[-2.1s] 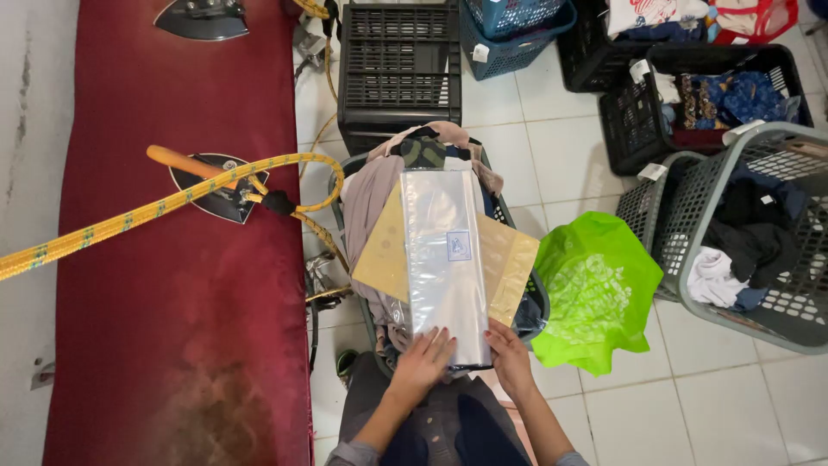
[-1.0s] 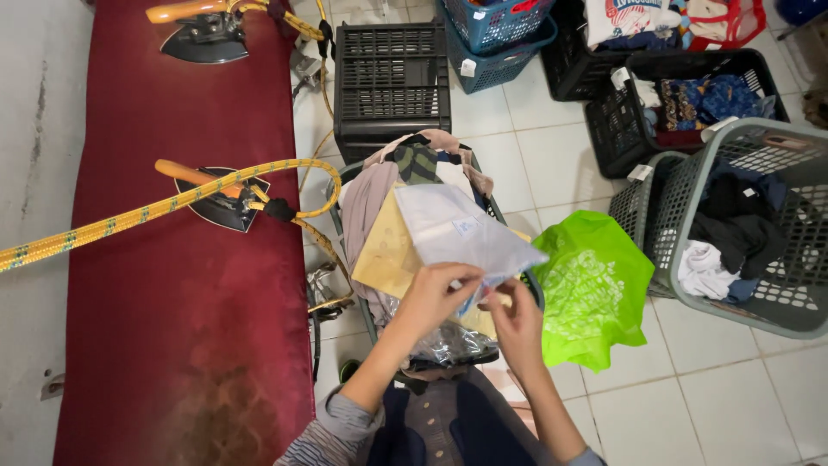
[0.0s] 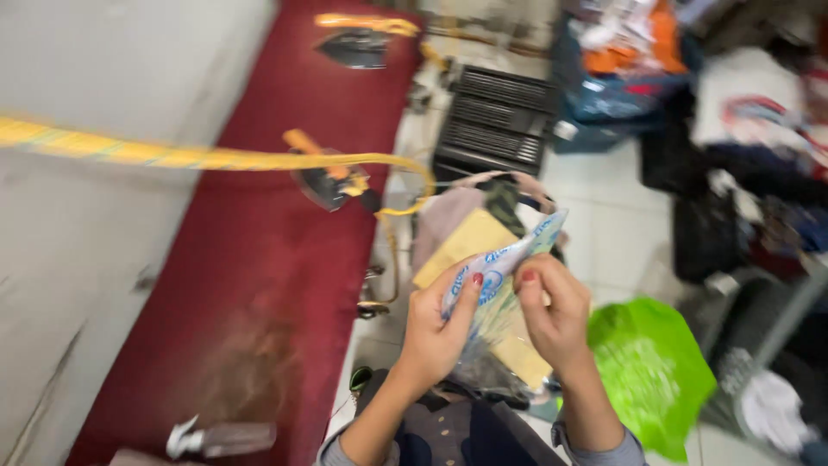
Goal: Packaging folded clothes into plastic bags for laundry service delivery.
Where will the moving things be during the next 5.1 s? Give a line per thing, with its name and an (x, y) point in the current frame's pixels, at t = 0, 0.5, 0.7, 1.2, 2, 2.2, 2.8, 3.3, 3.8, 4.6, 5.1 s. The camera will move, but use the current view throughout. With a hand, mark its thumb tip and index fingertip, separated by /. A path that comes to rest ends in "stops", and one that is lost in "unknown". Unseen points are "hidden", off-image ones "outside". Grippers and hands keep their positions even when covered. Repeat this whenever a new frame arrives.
pack of clear plastic bags: (501, 269) (361, 393) outside hidden outside outside outside outside outside outside outside
left hand: (477, 283)/(481, 261) (356, 429)/(309, 388) outside unknown
right hand: (525, 271)/(521, 279) (372, 386)/(378, 326) (336, 444)/(300, 433) unknown

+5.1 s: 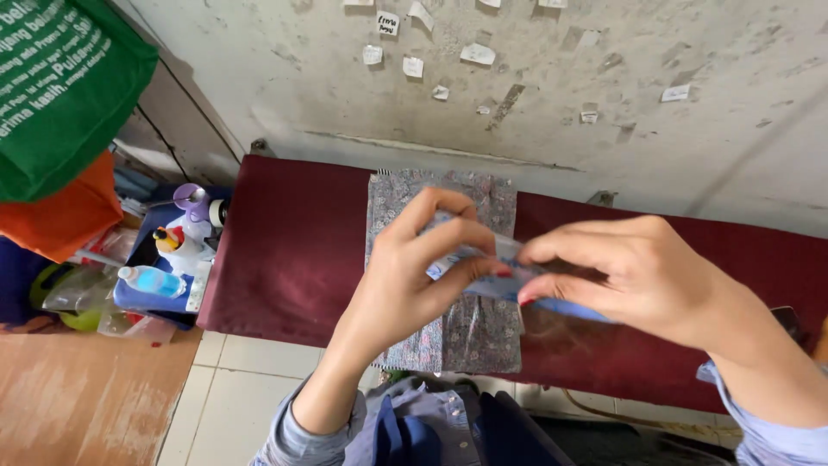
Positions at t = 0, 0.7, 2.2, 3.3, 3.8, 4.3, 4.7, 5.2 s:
pack of clear plastic bags: (511, 274) (493, 257) (511, 273) (467, 158) (509, 192) (595, 323) (589, 317) (602, 285)
folded grey floral dress: (453, 304) (453, 304) (453, 304) (453, 304) (453, 304) (453, 304) (468, 219) (446, 253)
left hand: (502, 275)/(488, 245) (492, 222)/(489, 211) (488, 239)/(488, 230) (381, 64)/(412, 100) (454, 90)/(465, 76) (380, 224)/(381, 209) (380, 218)/(378, 209) (391, 215)/(389, 208)
right hand: (535, 298)/(529, 264) (567, 241)/(505, 228) (531, 260)/(513, 244) (522, 182)/(572, 125) (635, 268)/(595, 245) (610, 385)/(602, 381) (540, 386)/(540, 398) (531, 243)/(529, 225)

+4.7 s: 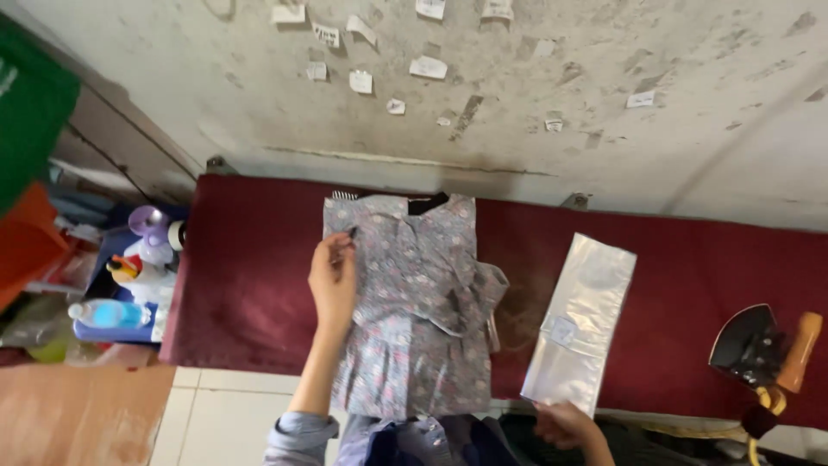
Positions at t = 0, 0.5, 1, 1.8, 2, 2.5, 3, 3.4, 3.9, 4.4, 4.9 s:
pack of clear plastic bags: (580, 324) (588, 308) (588, 308) (588, 308) (588, 308) (584, 334) (606, 334) (640, 371) (663, 397) (544, 351) (500, 342)
folded grey floral dress: (411, 307) (410, 303) (415, 287) (420, 290) (432, 290) stops
left hand: (348, 249)/(345, 239) (361, 241)/(359, 234) (352, 235)/(355, 233) (403, 260)/(399, 248) (437, 287)/(429, 253) (443, 331)/(441, 298) (556, 411)/(564, 383) (578, 393)/(605, 382) (482, 417)/(512, 418) (358, 364)/(382, 349) outside/(554, 353)
right hand: (533, 396)/(533, 407) (513, 258)/(511, 238) (502, 231)/(506, 221) (473, 231)/(472, 220) (461, 266)/(453, 246) (571, 410)/(610, 414) (604, 397)/(598, 406) (671, 391)/(636, 390) (707, 290)/(684, 279) (656, 242)/(599, 260) (610, 301)/(547, 287)

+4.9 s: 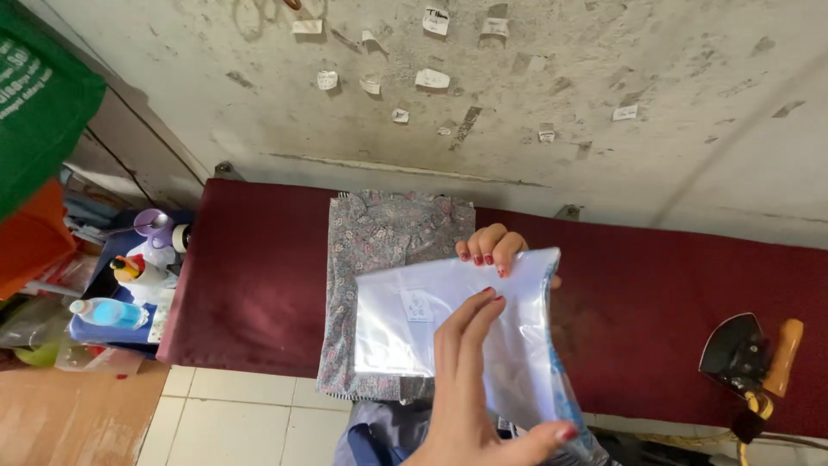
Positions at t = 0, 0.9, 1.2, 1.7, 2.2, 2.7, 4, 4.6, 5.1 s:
pack of clear plastic bags: (459, 317) (416, 299) (415, 287) (410, 264) (398, 273) (374, 284) (356, 276) (371, 299) (460, 302)
left hand: (561, 418)/(498, 313) (454, 351)/(450, 301) (459, 341)/(457, 296) (437, 322)/(453, 283) (453, 315)/(453, 317) (430, 342)/(433, 340) (436, 354)/(440, 349) (431, 330)/(433, 307) (428, 347)/(437, 329)
right hand: (564, 283)/(508, 271) (473, 352)/(504, 244) (474, 331)/(520, 251) (487, 324)/(502, 264) (483, 317)/(481, 302) (531, 305)/(523, 297) (456, 330)/(453, 318) (434, 336)/(444, 307) (498, 389)/(506, 310)

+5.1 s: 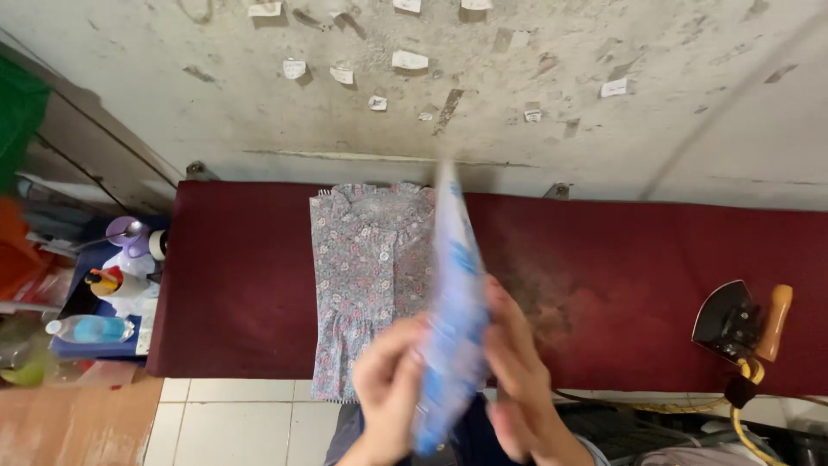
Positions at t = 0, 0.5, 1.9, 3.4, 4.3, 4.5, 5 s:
pack of clear plastic bags: (453, 317) (430, 319) (512, 326) (605, 368) (573, 381) (586, 372) (582, 371)
left hand: (424, 353)/(432, 333) (421, 331)/(425, 290) (491, 344)/(502, 332) (598, 400)/(606, 385) (575, 435)/(566, 427) (579, 409)/(586, 391) (591, 413)/(584, 407)
right hand: (499, 401)/(505, 315) (447, 344)/(441, 305) (535, 333)/(539, 310) (611, 398)/(632, 382) (628, 410)/(637, 404) (631, 410)/(637, 394) (617, 396)/(629, 396)

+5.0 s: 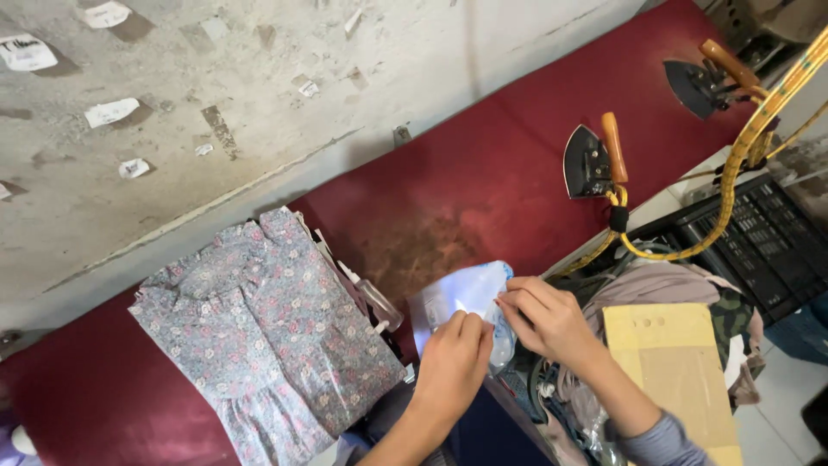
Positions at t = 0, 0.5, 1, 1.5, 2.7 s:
pack of clear plastic bags: (463, 304) (533, 270) (477, 270) (484, 280) (543, 328)
left hand: (489, 335)/(481, 335) (483, 332)/(469, 336) (444, 278)/(441, 278) (455, 266)/(459, 274) (516, 314)/(513, 287)
right hand: (500, 307)/(507, 302) (578, 223)/(580, 227) (533, 244)/(528, 241) (502, 321)/(481, 302) (571, 320)/(570, 312)

